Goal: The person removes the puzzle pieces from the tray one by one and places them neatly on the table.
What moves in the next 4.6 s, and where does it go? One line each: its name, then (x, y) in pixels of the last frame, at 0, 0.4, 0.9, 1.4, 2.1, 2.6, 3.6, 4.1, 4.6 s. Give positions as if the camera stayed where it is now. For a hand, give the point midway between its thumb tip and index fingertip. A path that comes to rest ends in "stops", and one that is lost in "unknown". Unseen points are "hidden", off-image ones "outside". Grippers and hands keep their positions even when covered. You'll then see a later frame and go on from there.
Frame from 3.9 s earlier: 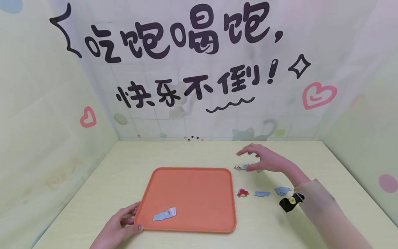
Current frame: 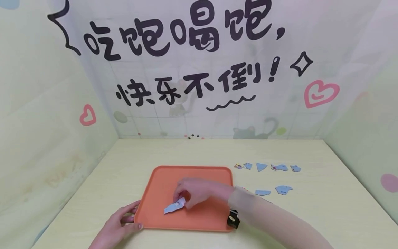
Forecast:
long light blue puzzle piece: (175, 206) (182, 199) (197, 186) (221, 178) (260, 175) (281, 176) (308, 187) (310, 190) (309, 192)
right hand: (175, 203) (182, 197) (197, 186) (220, 178) (259, 174) (280, 175) (305, 185) (307, 188) (306, 190)

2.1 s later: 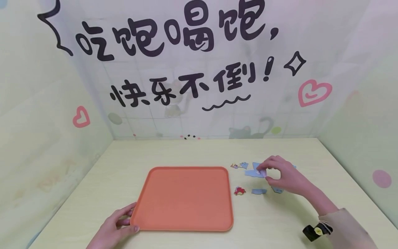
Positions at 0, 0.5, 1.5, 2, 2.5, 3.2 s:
long light blue puzzle piece: (256, 174) (276, 174) (303, 185) (305, 188) stops
right hand: (255, 174) (276, 174) (300, 183) (302, 186) stops

